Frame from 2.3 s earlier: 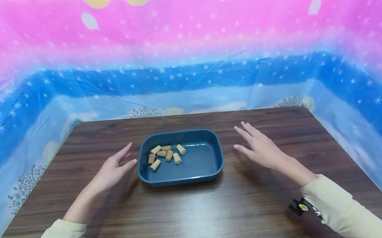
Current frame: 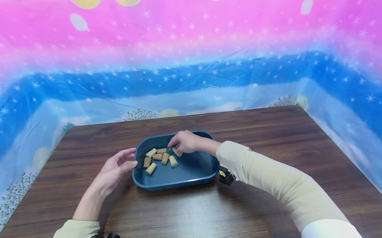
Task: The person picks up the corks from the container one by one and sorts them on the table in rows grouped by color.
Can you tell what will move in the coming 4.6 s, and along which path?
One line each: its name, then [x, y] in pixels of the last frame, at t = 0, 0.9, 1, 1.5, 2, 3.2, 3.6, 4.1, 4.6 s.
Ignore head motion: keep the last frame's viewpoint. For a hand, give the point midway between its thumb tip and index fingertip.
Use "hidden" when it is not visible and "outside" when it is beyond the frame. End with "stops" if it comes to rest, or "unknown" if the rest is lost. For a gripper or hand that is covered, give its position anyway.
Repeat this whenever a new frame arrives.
light beige cork: [177, 152] [178, 156] [179, 156] [178, 152] [177, 142] [191, 123] [200, 119] [211, 120] [219, 127]
right hand: [170, 148] [172, 155] [173, 155] [173, 151] [172, 143] [183, 125] [193, 120] [206, 120] [213, 127]

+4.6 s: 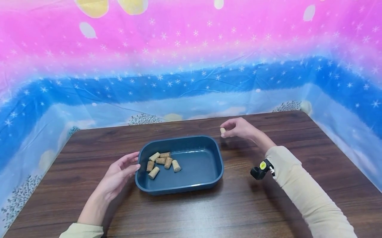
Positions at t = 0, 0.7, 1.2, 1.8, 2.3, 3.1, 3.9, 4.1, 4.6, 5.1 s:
light beige cork: [223, 132] [225, 140] stops
right hand: [217, 131] [219, 138] [220, 139] [219, 139] [220, 140] [223, 129] [194, 135] [185, 142] [174, 150] [171, 155]

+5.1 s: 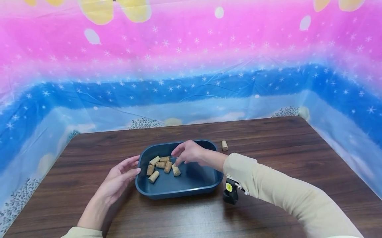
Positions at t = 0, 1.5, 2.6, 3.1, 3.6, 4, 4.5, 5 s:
light beige cork: [176, 170] [176, 166] [178, 157] [183, 151] [191, 145] [199, 141] [211, 137] [221, 135]
right hand: [171, 158] [172, 164] [174, 156] [179, 150] [187, 144] [194, 140] [206, 135] [216, 133]

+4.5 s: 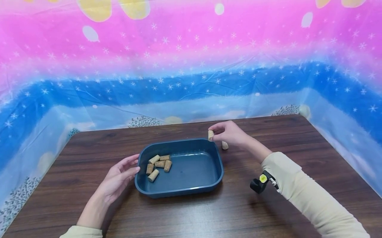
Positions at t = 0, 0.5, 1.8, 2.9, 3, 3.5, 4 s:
light beige cork: [211, 136] [221, 133] [234, 142] stops
right hand: [206, 134] [216, 131] [229, 140] [229, 141] [229, 141] [230, 140] [231, 132]

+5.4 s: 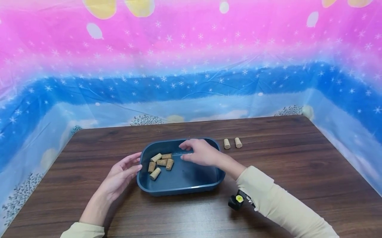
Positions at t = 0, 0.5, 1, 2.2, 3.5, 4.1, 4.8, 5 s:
light beige cork: [155, 173] [155, 173] [155, 173] [154, 172] [167, 150] [191, 136] [213, 136] [219, 132]
right hand: [178, 150] [161, 162] [156, 166] [154, 173] [165, 148] [185, 133] [208, 133] [213, 130]

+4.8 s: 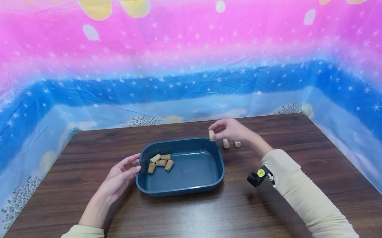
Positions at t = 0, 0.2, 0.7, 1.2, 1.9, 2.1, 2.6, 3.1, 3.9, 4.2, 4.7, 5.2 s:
light beige cork: [212, 136] [218, 132] [232, 131] [241, 131] [247, 138] stops
right hand: [206, 133] [212, 130] [225, 128] [234, 128] [240, 134] [241, 136] [240, 138] [241, 137] [232, 124] [220, 124] [199, 132] [181, 138]

